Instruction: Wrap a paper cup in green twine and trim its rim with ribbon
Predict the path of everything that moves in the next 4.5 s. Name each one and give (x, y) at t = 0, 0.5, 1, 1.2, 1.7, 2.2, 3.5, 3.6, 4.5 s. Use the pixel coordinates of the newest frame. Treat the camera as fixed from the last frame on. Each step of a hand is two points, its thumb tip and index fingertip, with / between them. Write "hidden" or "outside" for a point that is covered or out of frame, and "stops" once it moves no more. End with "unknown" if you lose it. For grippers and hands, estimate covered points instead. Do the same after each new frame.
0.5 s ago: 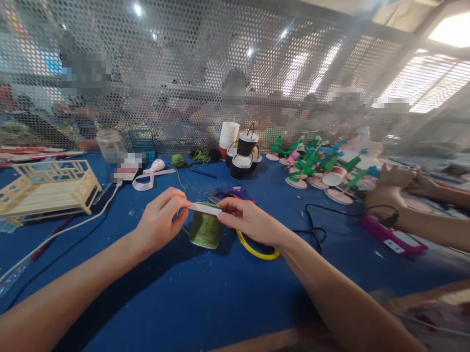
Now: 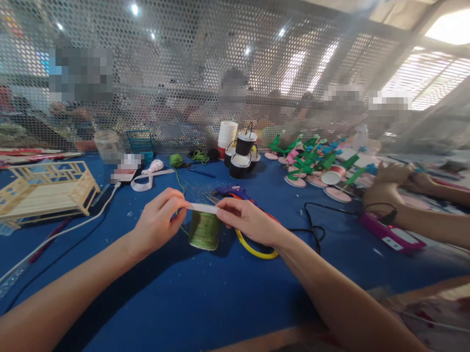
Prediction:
paper cup wrapped in green twine: (205, 229) (206, 229) (207, 230) (207, 235) (206, 241) (206, 239) (210, 240) stops
white ribbon strip: (199, 207) (200, 208) (197, 209) (194, 215) (196, 225) (196, 226) (199, 226) (199, 225) (203, 224)
left hand: (184, 205)/(189, 208) (184, 205)/(189, 208) (189, 217)/(196, 203) (200, 219)/(200, 207) (206, 227)/(195, 229) (207, 230)/(195, 233) (208, 230)/(203, 234) (209, 229)/(205, 232) (207, 229)/(200, 232)
right hand: (214, 211)/(215, 218) (215, 211)/(217, 219) (217, 211)/(220, 219) (215, 216)/(218, 225) (210, 226)/(215, 236) (209, 228)/(210, 232) (206, 226)/(208, 224) (206, 225)/(208, 229) (209, 216)/(215, 226)

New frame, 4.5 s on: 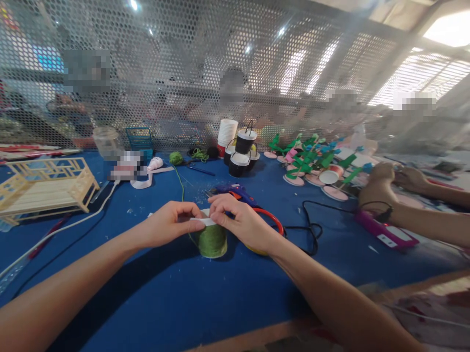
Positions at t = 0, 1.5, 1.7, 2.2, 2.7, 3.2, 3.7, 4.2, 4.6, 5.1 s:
paper cup wrapped in green twine: (213, 237) (212, 244) (213, 247) (211, 243) (205, 217) (194, 214) (195, 208) (198, 216) (189, 210) (179, 210)
white ribbon strip: (203, 221) (206, 225) (200, 225) (202, 224) (194, 242) (198, 262) (197, 259) (216, 283) (203, 277) (191, 267)
blue hot glue gun: (235, 192) (235, 192) (235, 192) (235, 192) (235, 192) (235, 192) (233, 190) (244, 167) (238, 188) (240, 198)
left hand: (207, 225)/(200, 228) (208, 229)/(201, 232) (209, 228)/(202, 233) (208, 229)/(205, 226) (200, 209)/(203, 210) (211, 228)/(206, 206) (208, 228)/(201, 202) (206, 245)/(201, 198) (203, 221)/(190, 203) (195, 215)/(188, 204)
right hand: (209, 213)/(215, 222) (210, 217)/(212, 229) (207, 221)/(214, 230) (208, 216)/(212, 230) (213, 213)/(209, 214) (209, 223)/(200, 213) (240, 199)/(239, 197) (236, 182)/(240, 188) (231, 205)/(230, 204) (232, 215)/(239, 217)

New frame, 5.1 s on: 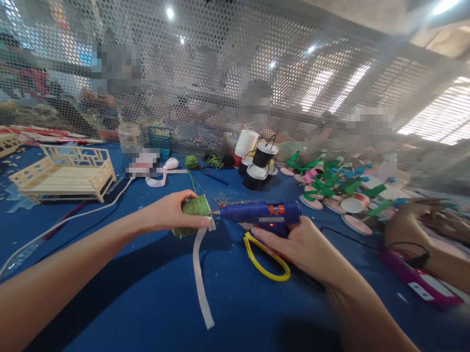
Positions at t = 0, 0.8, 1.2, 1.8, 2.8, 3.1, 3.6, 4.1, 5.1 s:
paper cup wrapped in green twine: (192, 213) (200, 215) (197, 214) (194, 216) (194, 216) (196, 216) (195, 214) (201, 218) (198, 216)
blue hot glue gun: (263, 213) (261, 210) (262, 213) (264, 215) (265, 215) (264, 212) (264, 210) (259, 189) (257, 206)
left hand: (210, 222)/(202, 208) (212, 235)/(203, 208) (211, 230)/(202, 213) (211, 225)/(204, 215) (212, 222)/(206, 211) (212, 230)/(206, 214) (212, 225)/(205, 214) (215, 236)/(206, 210) (215, 218)/(210, 209)
right hand: (249, 229)/(256, 232) (251, 224)/(250, 226) (251, 228)/(248, 226) (251, 231)/(249, 225) (251, 232)/(250, 225) (250, 226)/(251, 228) (252, 227)/(261, 236) (257, 193)/(262, 210) (224, 228)/(214, 218)

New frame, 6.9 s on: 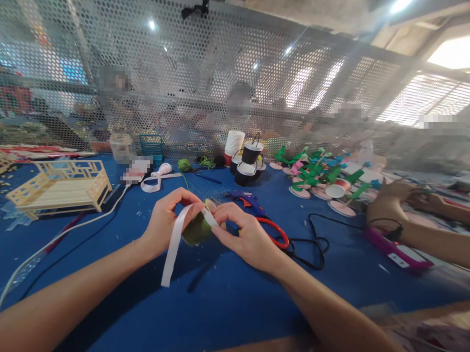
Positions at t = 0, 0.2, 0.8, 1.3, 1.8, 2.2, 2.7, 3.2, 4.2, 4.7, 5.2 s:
paper cup wrapped in green twine: (198, 225) (197, 226) (195, 235) (193, 236) (198, 228) (199, 227) (197, 224) (201, 224) (203, 217) (211, 220) (206, 216)
white ribbon strip: (176, 233) (174, 231) (167, 223) (203, 223) (207, 212) (208, 214) (207, 214) (208, 213) (210, 209) (220, 209) (214, 204)
left hand: (202, 203)/(198, 207) (203, 203)/(197, 206) (206, 206)/(194, 209) (205, 208)/(214, 223) (205, 205)/(206, 209) (139, 171)/(132, 169) (207, 233)/(210, 202) (214, 232)/(211, 204) (216, 235)/(212, 203) (209, 212)/(200, 215) (216, 222)/(214, 210)
right hand: (215, 227)/(217, 231) (214, 228)/(217, 232) (213, 234)/(214, 239) (213, 240)/(215, 243) (212, 225)/(216, 232) (213, 223)/(217, 231) (213, 226)/(216, 233) (214, 219)/(216, 226) (216, 216)/(219, 223) (221, 214)/(221, 222) (232, 209)/(218, 209)

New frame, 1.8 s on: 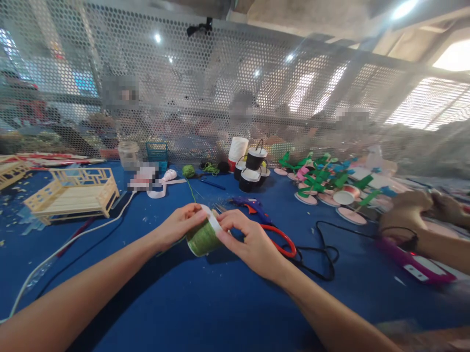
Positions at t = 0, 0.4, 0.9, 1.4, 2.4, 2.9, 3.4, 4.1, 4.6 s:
paper cup wrapped in green twine: (203, 235) (205, 234) (203, 230) (207, 231) (209, 224) (217, 227) (212, 223) (213, 228) (217, 233)
white ribbon strip: (212, 219) (214, 221) (213, 221) (214, 220) (216, 215) (225, 216) (220, 211) (219, 214) (221, 218)
left hand: (211, 212)/(211, 215) (146, 177)/(139, 176) (213, 240)/(216, 208) (220, 239)/(217, 211) (222, 242)/(217, 209) (215, 219)/(206, 222) (222, 229)/(219, 216) (226, 237)/(222, 221) (228, 250)/(216, 231)
right hand: (218, 232)/(222, 239) (219, 230)/(223, 238) (219, 233)/(222, 240) (220, 226)/(222, 233) (222, 223)/(225, 230) (227, 221)/(227, 229) (238, 217)/(224, 216) (226, 221)/(230, 230) (225, 221)/(226, 230)

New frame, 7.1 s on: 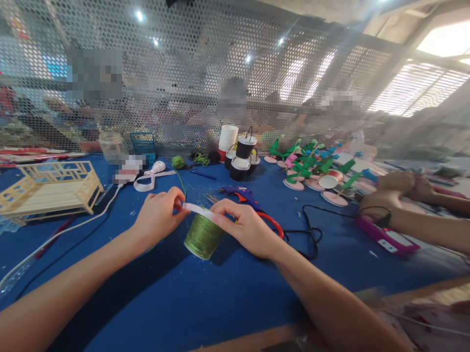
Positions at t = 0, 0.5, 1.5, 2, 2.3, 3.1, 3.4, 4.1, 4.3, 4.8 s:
paper cup wrapped in green twine: (204, 236) (203, 234) (206, 224) (204, 224) (205, 223) (204, 224) (198, 214) (201, 221) (198, 218) (196, 215)
white ribbon strip: (198, 209) (201, 213) (209, 205) (209, 203) (214, 206) (208, 206) (210, 198) (211, 205) (205, 206) (166, 206)
left hand: (188, 207)/(185, 203) (191, 204)/(192, 207) (207, 210)/(199, 225) (210, 209)/(214, 217) (205, 204)/(217, 220) (211, 214)/(211, 212) (192, 193)/(216, 217) (203, 203)/(214, 217) (212, 222)/(208, 203) (194, 200)/(193, 190)
right hand: (211, 215)/(214, 225) (209, 219)/(212, 227) (214, 207)/(213, 217) (215, 204)/(218, 220) (229, 194)/(218, 219) (213, 207)/(215, 219) (232, 190)/(213, 211) (225, 202)/(212, 208) (211, 217)/(213, 221) (207, 216)/(210, 221)

